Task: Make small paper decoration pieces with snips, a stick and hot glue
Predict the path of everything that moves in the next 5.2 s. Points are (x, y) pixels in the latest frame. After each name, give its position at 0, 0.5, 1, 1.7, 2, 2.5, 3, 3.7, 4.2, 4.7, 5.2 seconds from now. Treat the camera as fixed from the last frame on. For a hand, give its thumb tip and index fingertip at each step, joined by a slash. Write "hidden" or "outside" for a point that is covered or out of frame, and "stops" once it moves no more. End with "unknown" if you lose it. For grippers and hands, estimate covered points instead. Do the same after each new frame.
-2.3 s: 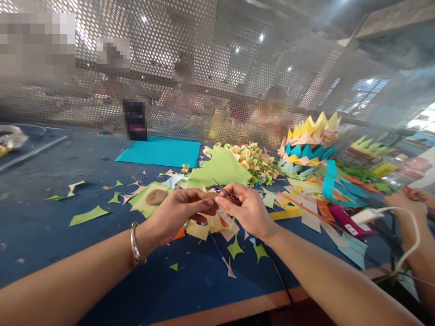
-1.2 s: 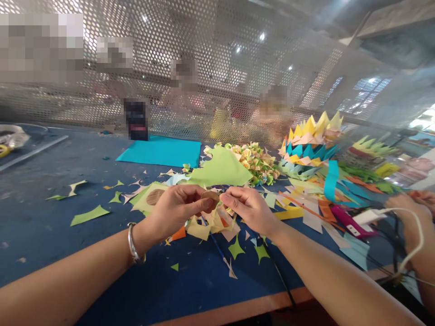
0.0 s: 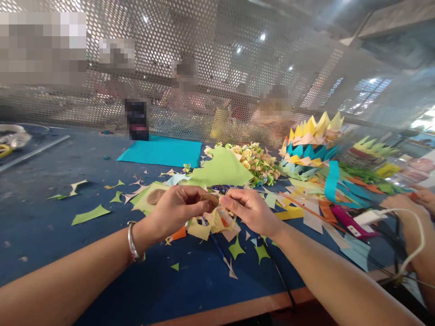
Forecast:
red-handled thread snips: (223, 193) (225, 195) (233, 204) (227, 226) (222, 232) stops
brown cardboard disc: (210, 200) (209, 199) (206, 217) (209, 223) (210, 226) (209, 225) (205, 237) stops
peach paper circle: hidden hidden hidden (200, 233) (200, 233) (200, 234) (209, 209) (214, 214) (216, 218) stops
left hand: (215, 205)/(218, 207) (215, 204)/(214, 206) (210, 215)/(196, 231) (211, 209)/(196, 225) (206, 227)/(201, 219) (201, 227)/(203, 220) (210, 202)/(207, 205) (216, 209)/(216, 217) (223, 221)/(219, 220) (222, 219)/(216, 219) (220, 220)/(211, 219)
right hand: (221, 200)/(239, 214) (223, 198)/(239, 210) (220, 204)/(238, 209) (214, 221)/(227, 221) (214, 222)/(227, 220) (214, 223)/(227, 219) (219, 215)/(226, 210) (220, 215)/(220, 216) (221, 214)/(223, 215) (220, 213)/(222, 213) (220, 218)/(223, 218)

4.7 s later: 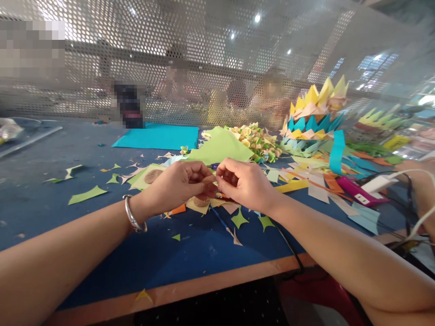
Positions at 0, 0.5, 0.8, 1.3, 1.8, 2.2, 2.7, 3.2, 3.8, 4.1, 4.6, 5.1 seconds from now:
left hand: (220, 185)/(213, 186) (218, 187)/(208, 187) (218, 180)/(211, 184) (217, 187)/(211, 188) (215, 188)/(210, 187) (210, 184)/(205, 186) (217, 186)/(213, 185) (210, 177)/(207, 172) (210, 175)/(206, 177) (211, 174)/(211, 175) (216, 173)/(215, 174) (218, 172)/(217, 176)

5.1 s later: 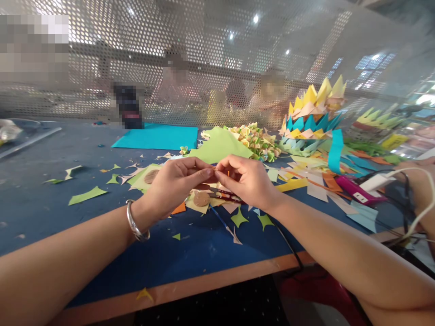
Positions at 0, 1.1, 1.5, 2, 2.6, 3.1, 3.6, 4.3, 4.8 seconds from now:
peach paper circle: (213, 172) (211, 173) (215, 171) (215, 170) (214, 174) (212, 180) (207, 193) (202, 198) (202, 198)
yellow paper circle: (166, 210) (166, 210) (166, 210) (166, 210) (166, 210) (166, 210) (166, 202) (193, 175) (202, 173)
left hand: (217, 172)/(216, 176) (213, 173)/(213, 173) (219, 173)/(217, 170) (219, 173)/(213, 171) (221, 178)/(216, 179) (215, 183)/(209, 192) (171, 198)/(178, 196) (201, 174)/(194, 174) (210, 173)/(205, 175)
right hand: (217, 176)/(220, 178) (217, 178)/(213, 180) (215, 176)/(221, 176) (212, 178)/(217, 171) (214, 175)/(218, 177) (211, 183)/(219, 185) (207, 197)/(215, 197) (208, 191)/(212, 186) (211, 183)/(210, 187)

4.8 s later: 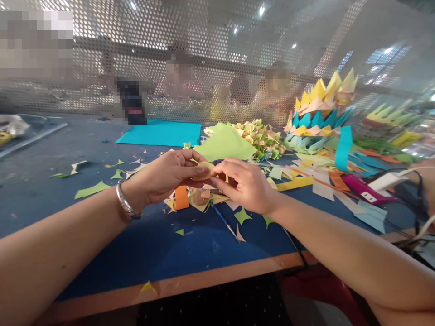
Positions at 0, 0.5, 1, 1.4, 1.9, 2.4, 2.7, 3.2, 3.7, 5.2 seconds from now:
yellow paper circle: (206, 168) (212, 169) (209, 169) (209, 163) (213, 165) (211, 165) (212, 165) (210, 170) (214, 169) (213, 178)
left hand: (214, 168)/(209, 170) (214, 165)/(210, 169) (212, 166)/(202, 165) (219, 166)/(210, 160) (218, 169)/(213, 161) (218, 170)/(211, 162) (219, 171)/(212, 163) (215, 176)/(207, 186) (214, 173)/(209, 181) (214, 181)/(216, 172)
right hand: (215, 179)/(213, 183) (220, 174)/(224, 175) (216, 175)/(219, 178) (215, 174)/(222, 175) (215, 172)/(223, 172) (213, 172)/(223, 167) (213, 173)/(221, 167) (213, 174)/(220, 174) (217, 179)/(223, 178) (217, 187)/(226, 186)

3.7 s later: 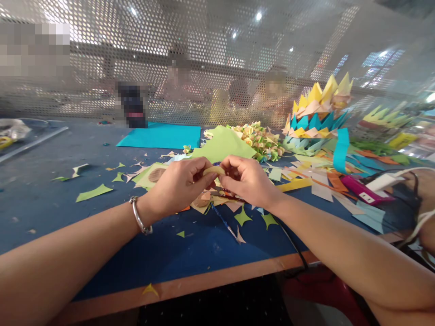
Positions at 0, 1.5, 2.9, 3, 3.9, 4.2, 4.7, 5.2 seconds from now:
left hand: (215, 175)/(210, 184) (214, 183)/(216, 175) (215, 168)/(218, 164) (220, 172)/(221, 165) (222, 175)/(217, 173) (223, 174)/(217, 172) (222, 179)/(218, 178) (225, 179)/(215, 190)
right hand: (217, 181)/(223, 180) (217, 189)/(227, 188) (219, 174)/(222, 173) (220, 174)/(222, 172) (218, 174)/(220, 169) (219, 175)/(220, 172) (217, 176)/(222, 177) (217, 176)/(222, 177)

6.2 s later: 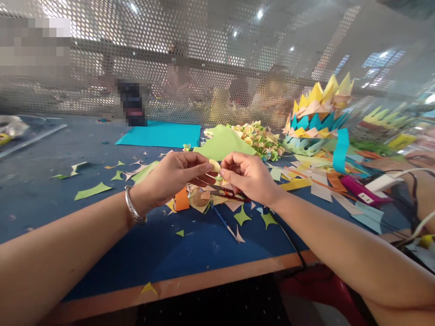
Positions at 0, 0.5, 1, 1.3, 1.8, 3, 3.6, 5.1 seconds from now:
peach paper circle: (205, 195) (205, 195) (205, 195) (205, 195) (205, 195) (215, 166) (213, 169) (215, 171)
left hand: (215, 166)/(214, 172) (215, 168)/(213, 170) (215, 165)/(213, 173) (213, 164)/(210, 165) (208, 156)/(207, 163) (213, 159)/(212, 162) (216, 166)/(216, 165) (220, 173)/(213, 177)
right hand: (217, 173)/(224, 175) (216, 173)/(221, 175) (218, 174)/(223, 177) (215, 178)/(219, 177) (207, 197)/(210, 193) (223, 170)/(225, 174) (218, 175)/(216, 179) (219, 171)/(221, 175)

